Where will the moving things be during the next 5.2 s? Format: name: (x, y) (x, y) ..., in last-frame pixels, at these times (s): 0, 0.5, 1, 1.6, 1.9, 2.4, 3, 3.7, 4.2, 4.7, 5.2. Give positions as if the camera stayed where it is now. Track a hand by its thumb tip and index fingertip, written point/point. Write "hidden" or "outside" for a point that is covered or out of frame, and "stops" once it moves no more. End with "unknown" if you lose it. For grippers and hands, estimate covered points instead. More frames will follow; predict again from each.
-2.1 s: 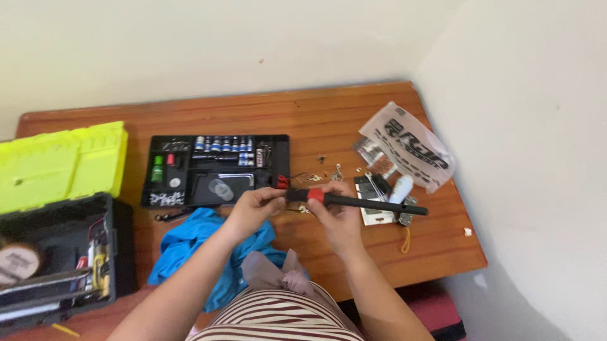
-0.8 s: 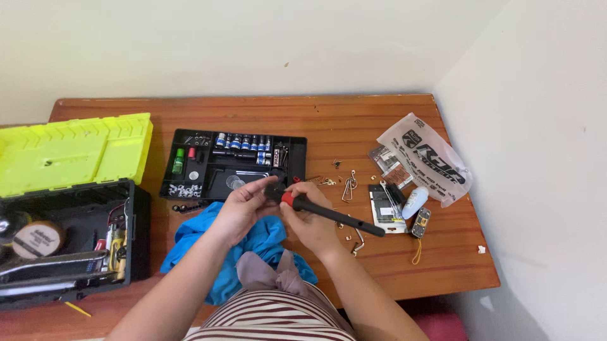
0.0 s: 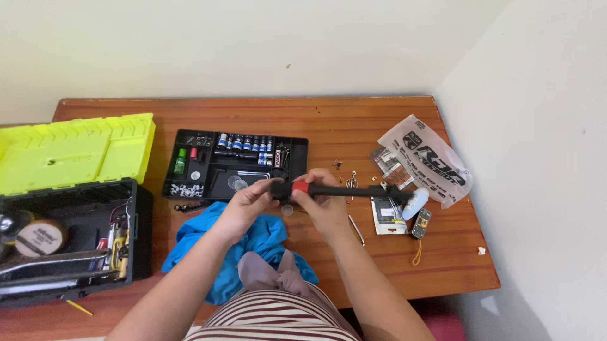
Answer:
black detailing brush with red collar: (334, 191) (333, 208) (322, 217) (340, 202) (339, 203) (338, 205) (333, 201) (346, 210) (401, 219) (419, 238) (451, 266)
small metal nut: hidden hidden hidden (272, 188) (268, 189) (269, 194) (204, 166) (197, 133) hidden hidden hidden
left hand: (271, 195)/(280, 183) (255, 185)/(279, 177) (257, 181)/(276, 174) (276, 197)/(279, 176) (276, 202)/(279, 180) (275, 208)/(278, 187) (202, 165)/(205, 160) (193, 137)/(189, 132) (205, 135)/(200, 123) (293, 172)/(297, 164) (302, 186)/(303, 184)
right hand: (296, 194)/(308, 180) (291, 191)/(302, 183) (280, 202)/(294, 193) (293, 194)/(304, 185) (292, 198)/(303, 188) (289, 203)/(300, 192) (292, 198)/(304, 186) (305, 198)/(319, 190) (363, 195)/(377, 195) (385, 215)/(397, 215) (417, 238)/(430, 240)

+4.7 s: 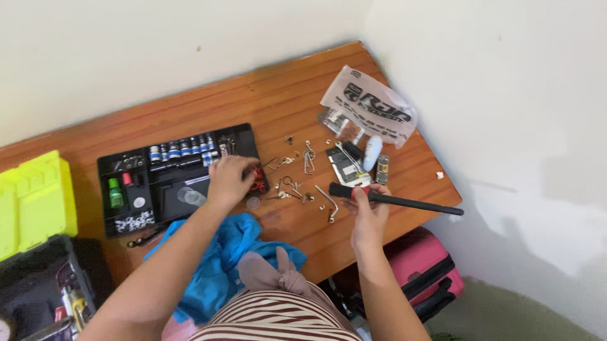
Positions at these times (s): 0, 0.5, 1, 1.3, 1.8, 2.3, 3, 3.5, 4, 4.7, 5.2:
black detailing brush with red collar: (396, 201) (432, 216) (435, 216) (420, 210) (309, 208) (254, 203) (258, 202) (270, 207) (265, 209) (250, 215) (264, 209)
small metal screw: hidden hidden hidden (275, 177) (222, 208) (173, 232) (172, 230) (176, 232) (174, 230) (172, 228) (172, 225)
left hand: (253, 175)/(255, 165) (268, 183)/(268, 180) (275, 182)/(273, 179) (275, 179)/(275, 173) (221, 216)/(221, 209) (170, 240)/(168, 235) (169, 233)/(170, 233) (164, 235)/(169, 235) (164, 233)/(168, 226) stops
right hand: (359, 189)/(370, 185) (395, 201)/(406, 198) (398, 201)/(409, 197) (383, 195)/(390, 189) (255, 219)/(262, 203) (206, 218)/(209, 202) (206, 223)/(209, 206) (219, 226)/(221, 209) (216, 236)/(217, 219) (205, 247)/(205, 230) (213, 233)/(215, 215)

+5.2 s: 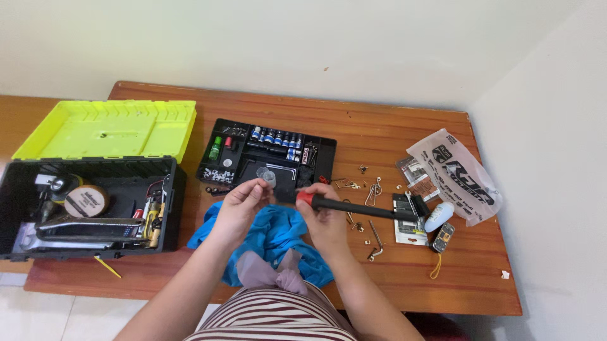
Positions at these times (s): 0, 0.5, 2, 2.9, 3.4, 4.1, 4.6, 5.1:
black detailing brush with red collar: (345, 207) (346, 217) (336, 212) (397, 222) (383, 230) (386, 226) (371, 220) (351, 202)
small metal screw: (267, 186) (271, 187) (276, 199) (227, 146) (231, 128) hidden hidden hidden
left hand: (257, 189)/(265, 185) (267, 189)/(276, 185) (274, 212)/(275, 194) (225, 148)/(223, 145) (227, 132)/(227, 129) (233, 134)/(231, 131) (222, 170)/(220, 161) (181, 203)/(177, 193)
right hand: (297, 204)/(306, 191) (295, 210)/(302, 198) (302, 204)/(310, 194) (357, 206)/(365, 201) (348, 214)/(357, 210) (351, 209)/(359, 205) (333, 209)/(341, 205) (317, 198)/(319, 195)

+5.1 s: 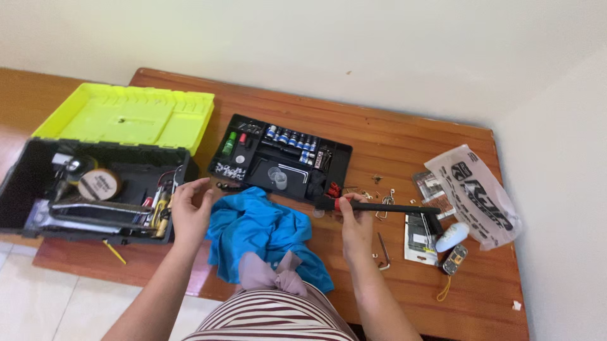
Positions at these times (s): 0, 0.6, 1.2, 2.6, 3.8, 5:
black detailing brush with red collar: (377, 207) (392, 205) (457, 234) (412, 200) hidden (370, 187)
silver hex keys on a ring: (386, 202) (386, 202) (386, 202) (389, 202) (309, 213) (314, 211)
left hand: (210, 193)/(207, 182) (227, 197)/(217, 179) (288, 179)/(280, 152) (258, 194)/(243, 172) (297, 212)/(300, 200) (308, 210)/(313, 196)
right hand: (343, 199)/(345, 197) (361, 195)/(363, 194) (435, 245)/(444, 243) (391, 212)/(392, 212) (321, 227)/(322, 221) (354, 222)/(373, 201)

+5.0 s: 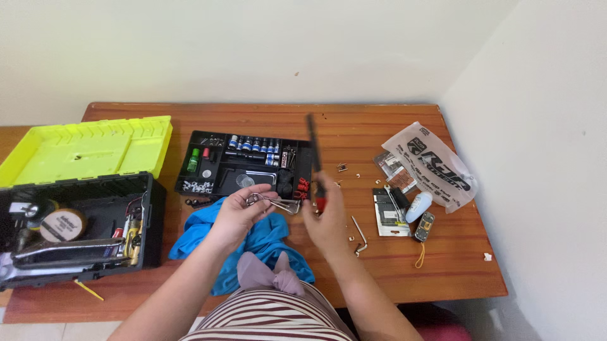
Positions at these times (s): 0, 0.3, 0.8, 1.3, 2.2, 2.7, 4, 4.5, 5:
black detailing brush with red collar: (316, 166) (344, 166) (324, 196) (320, 193) (318, 216) (322, 220) (312, 211) (328, 200) (358, 214)
silver hex keys on a ring: (273, 202) (269, 192) (258, 192) (257, 191) (261, 187) (262, 182) (259, 192) (275, 211) (275, 211)
left hand: (266, 200)/(270, 187) (264, 193)/(265, 184) (260, 189)/(263, 183) (256, 190)/(258, 186) (244, 187)/(244, 187) (250, 188)/(252, 182) (251, 194)/(254, 185) (245, 185)/(245, 176) (265, 215)/(267, 205)
right hand: (308, 202)/(321, 178) (325, 183)/(333, 170) (289, 199)/(303, 189) (295, 196)/(304, 188) (294, 193)/(306, 189) (286, 203)/(300, 197) (276, 208)/(287, 200) (297, 194)/(309, 192) (327, 211)/(338, 205)

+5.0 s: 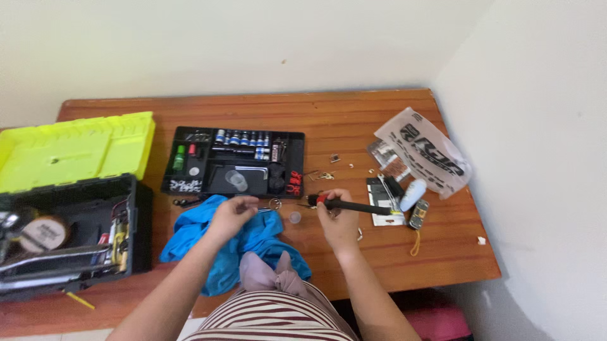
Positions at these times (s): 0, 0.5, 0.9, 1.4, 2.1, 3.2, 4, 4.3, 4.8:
black detailing brush with red collar: (350, 206) (377, 222) (365, 213) (292, 213) (287, 193) (290, 196) (261, 204) (317, 193) (369, 216)
silver hex keys on a ring: (268, 207) (276, 207) (286, 199) (235, 212) (217, 184) (212, 194) (223, 195) (193, 197) (200, 183)
left hand: (256, 211)/(257, 200) (272, 212)/(273, 204) (267, 198)/(269, 188) (225, 198)/(224, 186) (210, 181)/(206, 174) (202, 182)/(211, 173) (208, 186)/(220, 177) (181, 186)/(195, 181) (192, 176)/(201, 171)
right hand: (319, 204)/(329, 197) (347, 218)/(357, 212) (329, 209)/(339, 204) (258, 212)/(267, 203) (255, 193)/(263, 187) (248, 199)/(259, 192) (232, 215)/(241, 205) (288, 205)/(296, 197) (340, 214)/(350, 211)

